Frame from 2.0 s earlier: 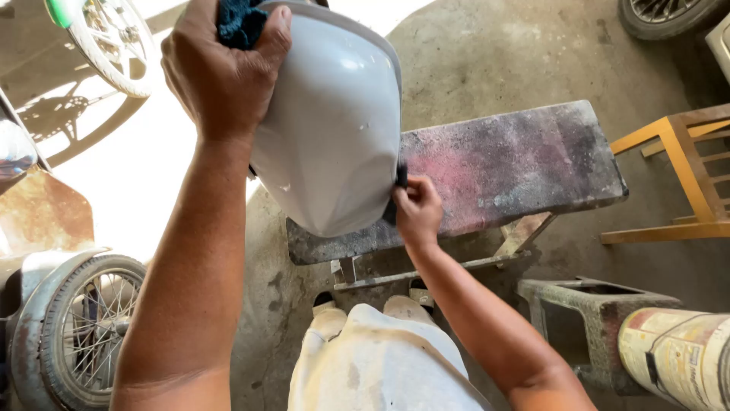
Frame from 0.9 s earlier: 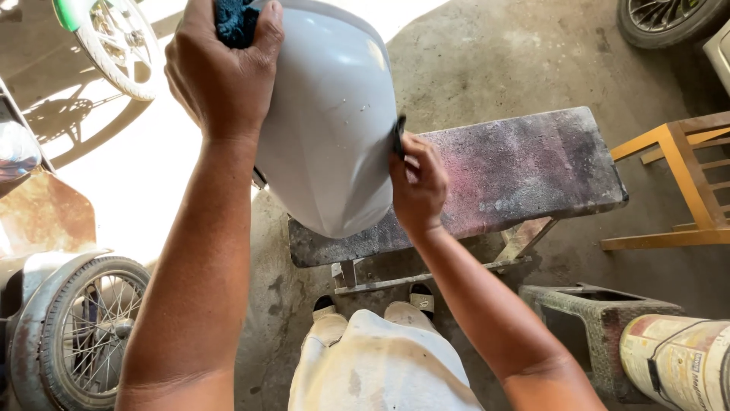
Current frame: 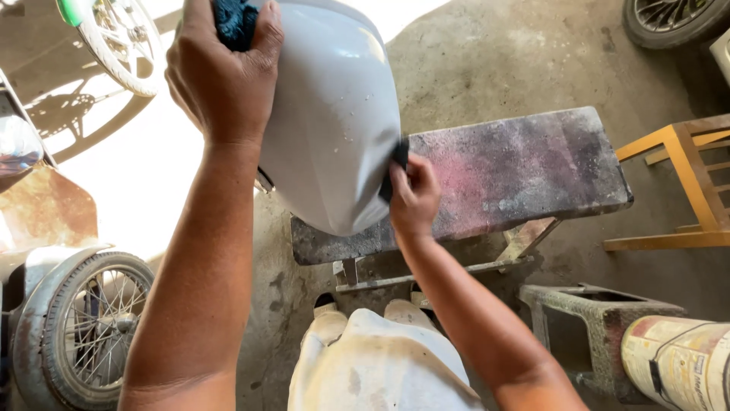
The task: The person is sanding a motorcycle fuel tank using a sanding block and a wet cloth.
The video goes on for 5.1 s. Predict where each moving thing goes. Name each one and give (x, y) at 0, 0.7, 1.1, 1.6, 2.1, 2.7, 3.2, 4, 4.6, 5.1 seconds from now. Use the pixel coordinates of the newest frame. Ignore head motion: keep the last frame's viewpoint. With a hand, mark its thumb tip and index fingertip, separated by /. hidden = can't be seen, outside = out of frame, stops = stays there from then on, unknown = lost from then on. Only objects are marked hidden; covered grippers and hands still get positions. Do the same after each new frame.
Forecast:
black sanding block: (398, 163) (404, 179) (410, 161) (412, 182) (402, 207) (410, 188) (411, 174) (410, 178) (412, 115) (415, 96)
blue cloth: (234, 23) (238, 25) (247, 24) (246, 24) (233, 22) (231, 24) (238, 24) (260, 23) (252, 22) (249, 22)
left hand: (263, 8)/(233, 9) (267, 9)/(235, 6) (282, 9)/(250, 19) (282, 9)/(253, 10) (276, 6)/(240, 7) (263, 14)/(237, 15) (272, 6)/(245, 14) (298, 12)/(268, 11) (285, 27)/(260, 13) (284, 33)/(253, 45)
right hand: (397, 166)/(397, 160) (403, 182)/(403, 174) (410, 163)/(409, 156) (410, 185)/(410, 180) (403, 215)/(405, 203) (411, 185)/(414, 185) (410, 172)/(412, 172) (408, 188)/(406, 182) (413, 122)/(409, 105) (418, 102)/(414, 86)

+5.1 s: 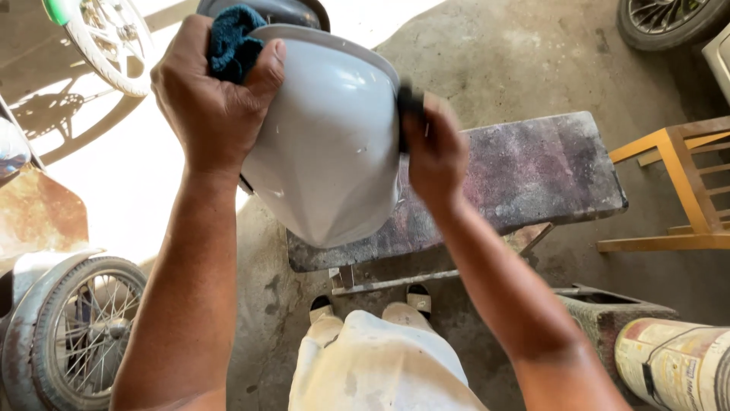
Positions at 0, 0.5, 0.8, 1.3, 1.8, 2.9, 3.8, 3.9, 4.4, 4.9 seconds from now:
gray motorcycle fuel tank: (316, 128) (312, 132) (316, 127) (318, 129) (318, 129) (323, 134) (326, 132) (331, 132) (334, 131) (333, 137)
black sanding block: (408, 110) (402, 152) (400, 145) (376, 160) (375, 162) (341, 125) (361, 131) (411, 152) (414, 152) (421, 134)
blue cloth: (234, 42) (222, 45) (230, 39) (235, 36) (235, 37) (259, 43) (263, 44) (267, 42) (273, 42) (293, 47)
left hand: (271, 53)/(239, 65) (262, 43)/(229, 54) (273, 37)/(238, 33) (277, 33)/(242, 40) (283, 33)/(235, 23) (298, 32)/(254, 26) (306, 39)/(264, 49) (311, 33)/(263, 51) (319, 42)/(271, 53) (333, 45)/(287, 52)
right hand: (411, 115)/(407, 99) (402, 163)/(400, 148) (395, 171)/(398, 146) (377, 178)/(380, 159) (377, 169)/(384, 153) (357, 147)/(353, 133) (372, 148)/(373, 136) (406, 167)/(405, 158) (414, 161)/(417, 155) (418, 154)/(420, 140)

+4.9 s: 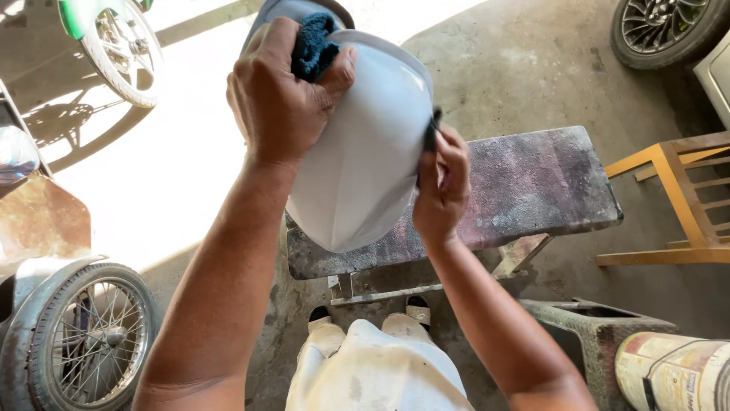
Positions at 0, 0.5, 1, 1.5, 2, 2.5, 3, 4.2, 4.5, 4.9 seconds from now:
gray motorcycle fuel tank: (348, 135) (350, 134) (345, 136) (353, 136) (352, 145) (353, 153) (361, 146) (345, 143) (342, 146) (351, 143)
black sanding block: (431, 135) (405, 156) (415, 119) (407, 106) (362, 97) (372, 86) (419, 128) (383, 112) (359, 136) (344, 227)
blue cloth: (314, 47) (316, 48) (309, 51) (326, 47) (346, 41) (366, 47) (348, 42) (313, 31) (317, 35) (305, 43)
left hand: (352, 46)/(307, 52) (342, 43)/(310, 55) (333, 44)/(305, 58) (339, 43)/(322, 60) (325, 38)/(330, 64) (345, 45)/(347, 70) (326, 37)/(322, 74) (308, 30)/(308, 55) (313, 34)/(308, 66) (314, 29)/(310, 31)
right hand: (428, 154)/(430, 140) (402, 176)/(406, 163) (418, 140)/(417, 135) (416, 130)/(415, 113) (385, 123)/(382, 105) (389, 117)/(384, 101) (420, 153)/(423, 140) (391, 149)/(387, 131) (372, 163)/(367, 146) (367, 232)/(348, 230)

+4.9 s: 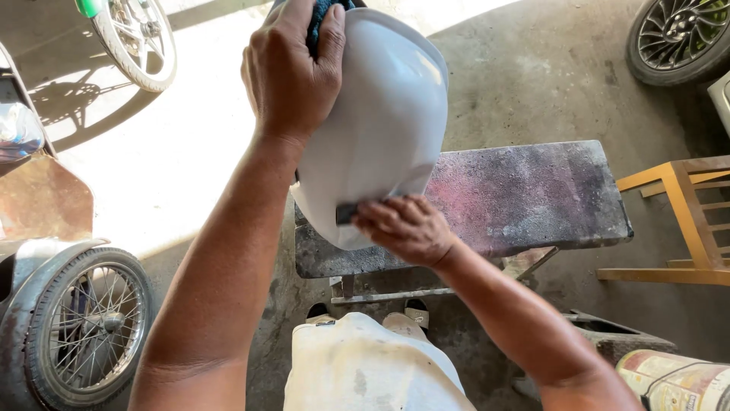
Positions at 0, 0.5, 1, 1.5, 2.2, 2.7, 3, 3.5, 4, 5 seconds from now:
gray motorcycle fuel tank: (363, 126) (366, 123) (362, 124) (348, 121) (355, 118) (350, 121) (351, 123) (344, 124) (345, 125) (354, 122)
black sanding block: (349, 213) (353, 223) (393, 206) (399, 204) (410, 163) (413, 176) (402, 160) (396, 152) (386, 193) (388, 214)
blue cloth: (322, 18) (314, 27) (306, 28) (270, 28) (282, 28) (266, 28) (273, 33) (260, 31) (264, 28) (295, 21)
left hand: (333, 3)/(327, 7) (336, 3)/(327, 19) (325, 2)/(315, 27) outside/(283, 23) (294, 6)/(289, 14) (280, 9)/(274, 9) (284, 13)/(277, 12) (270, 9)/(265, 20) (279, 5)/(269, 3) (308, 11)/(291, 19)
right hand: (372, 220)/(353, 217) (368, 230)/(356, 223) (387, 215)/(400, 201) (400, 201)/(410, 191) (414, 164)/(423, 149) (417, 174)/(415, 162) (406, 161)/(413, 148) (392, 170)/(399, 155) (384, 200)/(389, 191) (390, 209)/(400, 198)

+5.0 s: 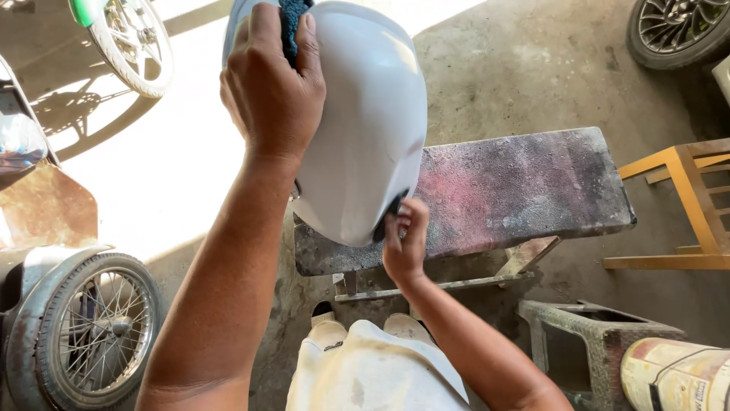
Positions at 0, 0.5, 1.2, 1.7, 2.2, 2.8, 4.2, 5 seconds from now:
gray motorcycle fuel tank: (354, 123) (347, 137) hidden hidden (348, 128) (357, 121) (459, 159) (500, 165)
black sanding block: (389, 213) (360, 32) hidden hidden hidden hidden (594, 118) (615, 152)
blue cloth: (292, 25) (299, 37) (356, 180) (405, 191) (366, 242) (349, 249) (321, 149) (381, 153)
left hand: (305, 15)/(288, 23) (305, 41)/(295, 18) (409, 193)/(425, 162) (404, 183)/(448, 174) (363, 266)/(381, 242) (348, 246)/(372, 237) (324, 155)/(325, 146) (396, 157)/(374, 158)
right hand: (391, 208)/(400, 198) (336, 43)/(338, 1) unknown

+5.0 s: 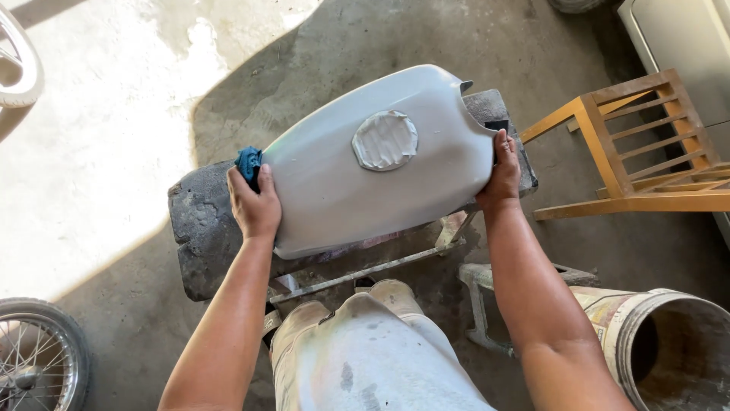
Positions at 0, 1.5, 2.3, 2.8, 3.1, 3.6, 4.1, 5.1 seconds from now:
black sanding block: (497, 128) (499, 149) (419, 199) (408, 210) (470, 171) (502, 245) (510, 245) (585, 348)
blue cloth: (249, 163) (342, 168) (333, 164) (356, 186) (398, 218) (488, 152) (425, 216) (542, 287)
left hand: (265, 166)/(244, 169) (358, 192)/(340, 161) (331, 185)/(331, 158) (350, 210)/(351, 177) (390, 247)/(399, 213) (482, 185)/(487, 138) (420, 245)/(420, 228) (550, 281)/(545, 272)
right hand: (505, 131)/(494, 134) (496, 155)/(498, 151) (419, 213)/(427, 198) (416, 225)/(423, 208) (460, 187)/(472, 171) (500, 253)/(504, 240) (515, 253)/(510, 242) (588, 353)/(585, 344)

